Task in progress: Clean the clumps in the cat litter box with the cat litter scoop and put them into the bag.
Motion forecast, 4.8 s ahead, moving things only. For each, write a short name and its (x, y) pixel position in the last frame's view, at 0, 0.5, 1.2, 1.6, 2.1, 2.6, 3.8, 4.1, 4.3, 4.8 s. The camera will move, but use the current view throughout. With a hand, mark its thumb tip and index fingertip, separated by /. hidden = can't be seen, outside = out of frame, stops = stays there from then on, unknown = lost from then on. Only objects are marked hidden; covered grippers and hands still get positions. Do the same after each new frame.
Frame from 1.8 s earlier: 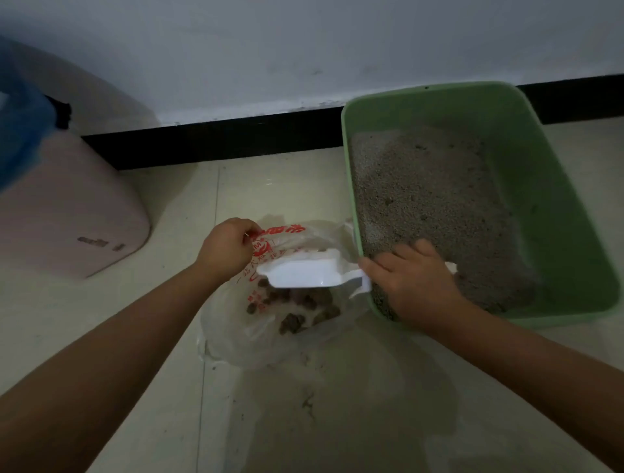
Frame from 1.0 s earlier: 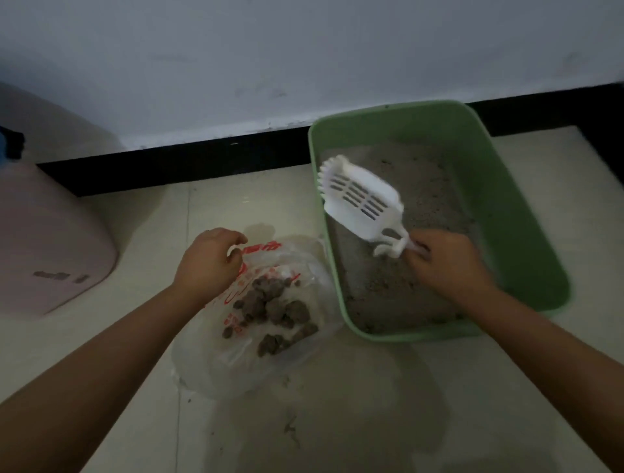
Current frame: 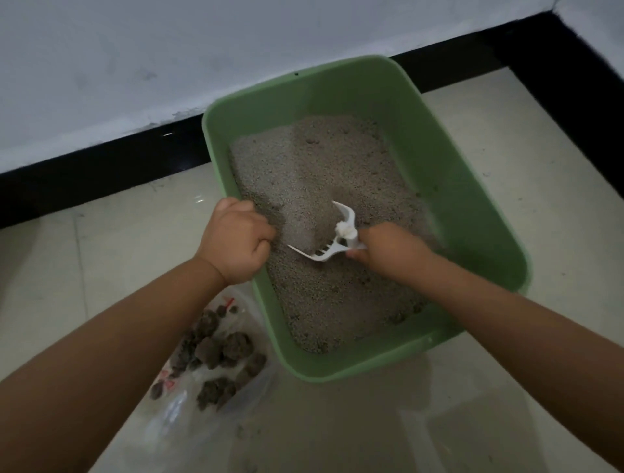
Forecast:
white slotted litter scoop: (333, 240) (308, 214) (365, 205) (347, 197) (407, 181) (351, 157) (342, 159) (352, 178) (383, 164) (416, 161)
right hand: (343, 248)/(359, 258) (315, 219)/(326, 222) (385, 232)/(393, 244) (373, 220)/(379, 213) (422, 195)/(447, 216) (358, 162)/(378, 166) (358, 186)/(370, 175) (378, 208)/(386, 205) (406, 194)/(407, 185) (445, 158)/(461, 159)

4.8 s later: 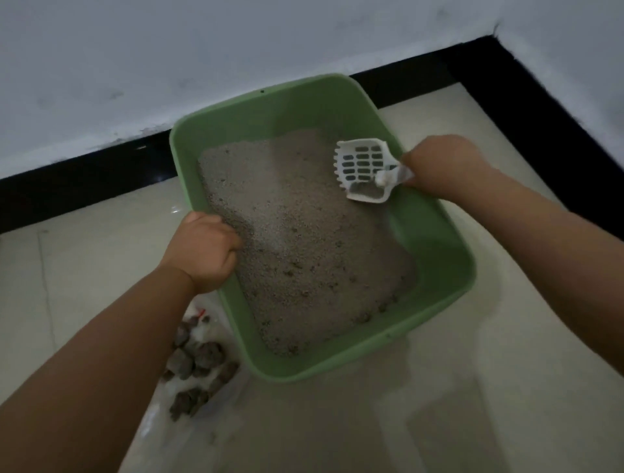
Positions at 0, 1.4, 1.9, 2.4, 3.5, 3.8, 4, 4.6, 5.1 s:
white slotted litter scoop: (373, 173) (319, 311) (310, 295) (342, 221) (304, 266) (142, 367) (129, 416) (349, 323) (288, 366)
clear plastic bag with red print: (195, 371) (195, 371) (195, 371) (195, 371) (195, 371) (162, 389) (157, 398) (171, 413) (167, 394)
left hand: (237, 251)/(224, 265) (234, 251)/(223, 265) (233, 250)/(222, 263) (234, 251)/(221, 264) (146, 313)/(123, 283) (74, 377)/(69, 349) (50, 383)/(62, 347) (177, 366)/(183, 326) (141, 345)/(120, 301)
right hand: (398, 170)/(413, 171) (350, 313)/(369, 304) (341, 307)/(364, 301) (366, 248)/(397, 251) (334, 282)/(363, 283) (252, 338)/(257, 346) (237, 387)/(255, 378) (391, 323)/(391, 306) (213, 276)/(235, 294)

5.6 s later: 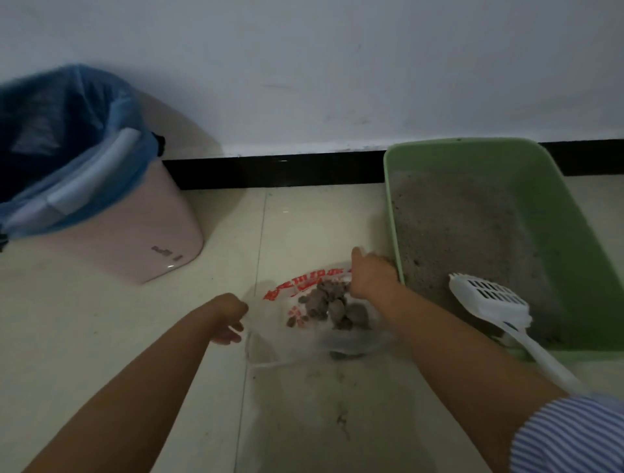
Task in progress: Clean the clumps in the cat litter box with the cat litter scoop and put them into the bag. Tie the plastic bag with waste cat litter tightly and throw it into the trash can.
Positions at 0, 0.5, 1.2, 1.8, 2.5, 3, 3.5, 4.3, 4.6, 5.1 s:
clear plastic bag with red print: (320, 317) (326, 303) (294, 276) (295, 280) (318, 281) (309, 263) (309, 275) (307, 282) (311, 287) (312, 291)
left hand: (246, 309)/(245, 319) (275, 269)/(284, 280) (228, 233)/(229, 248) (208, 193)/(196, 188) (315, 228)/(284, 172) (244, 187)/(271, 223) (259, 226)/(259, 214) (267, 238)/(269, 244) (291, 273)/(295, 262) (299, 241)/(304, 274)
right hand: (352, 282)/(358, 249) (371, 269)/(357, 248) (383, 155)/(361, 188) (386, 166)/(358, 188) (335, 263)/(332, 235) (383, 188)/(354, 188) (357, 218)/(345, 216) (335, 224)/(333, 232) (324, 239)/(319, 248) (334, 260)/(329, 272)

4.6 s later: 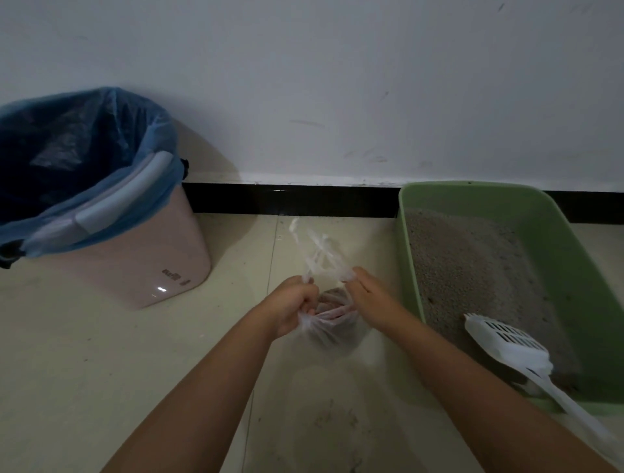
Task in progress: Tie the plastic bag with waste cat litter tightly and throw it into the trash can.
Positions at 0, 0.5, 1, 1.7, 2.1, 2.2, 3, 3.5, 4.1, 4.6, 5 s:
clear plastic bag with red print: (331, 322) (336, 327) (337, 316) (343, 319) (337, 342) (332, 347) (348, 349) (355, 367) (352, 360) (348, 352) (350, 351)
left hand: (309, 306)/(317, 295) (324, 274)/(332, 309) (310, 259)/(320, 254) (312, 276)/(304, 284) (275, 343)/(270, 356) (278, 345)/(269, 358) (322, 296)/(337, 304) (365, 329)/(356, 335) (359, 312)/(364, 341) (324, 321)/(331, 336) (324, 349)/(310, 338)
right hand: (345, 273)/(340, 281) (355, 294)/(352, 307) (360, 287)/(353, 291) (409, 241)/(422, 260) (387, 289)/(405, 309) (373, 304)/(392, 320) (391, 345)/(380, 342) (412, 306)/(410, 317) (383, 333)/(383, 339) (369, 363)/(401, 378) (358, 374)/(386, 386)

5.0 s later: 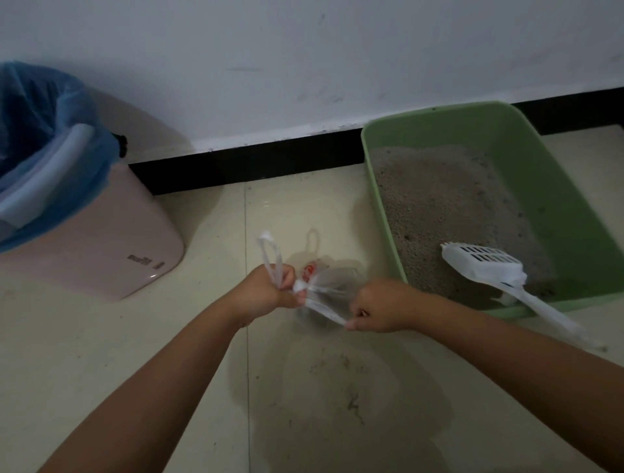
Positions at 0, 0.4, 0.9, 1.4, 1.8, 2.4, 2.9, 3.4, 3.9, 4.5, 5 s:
clear plastic bag with red print: (327, 297) (313, 302) (314, 309) (310, 313) (310, 312) (305, 311) (304, 313) (310, 315) (176, 166) (1, 192) outside
left hand: (302, 301)/(283, 292) (294, 265)/(288, 277) (282, 291)/(288, 274) (294, 290)/(296, 272) (292, 281)/(291, 278) (260, 276)/(254, 306) (269, 298)/(256, 329) (292, 287)/(297, 284) (109, 110)/(122, 122) outside outside
right hand: (339, 318)/(366, 323) (314, 286)/(324, 297) (318, 293)/(325, 297) (317, 300)/(326, 306) (296, 272)/(290, 271) (316, 328)/(320, 316) (330, 328)/(317, 318) (326, 302)/(333, 318) (198, 102)/(195, 115) (5, 146)/(28, 156) outside

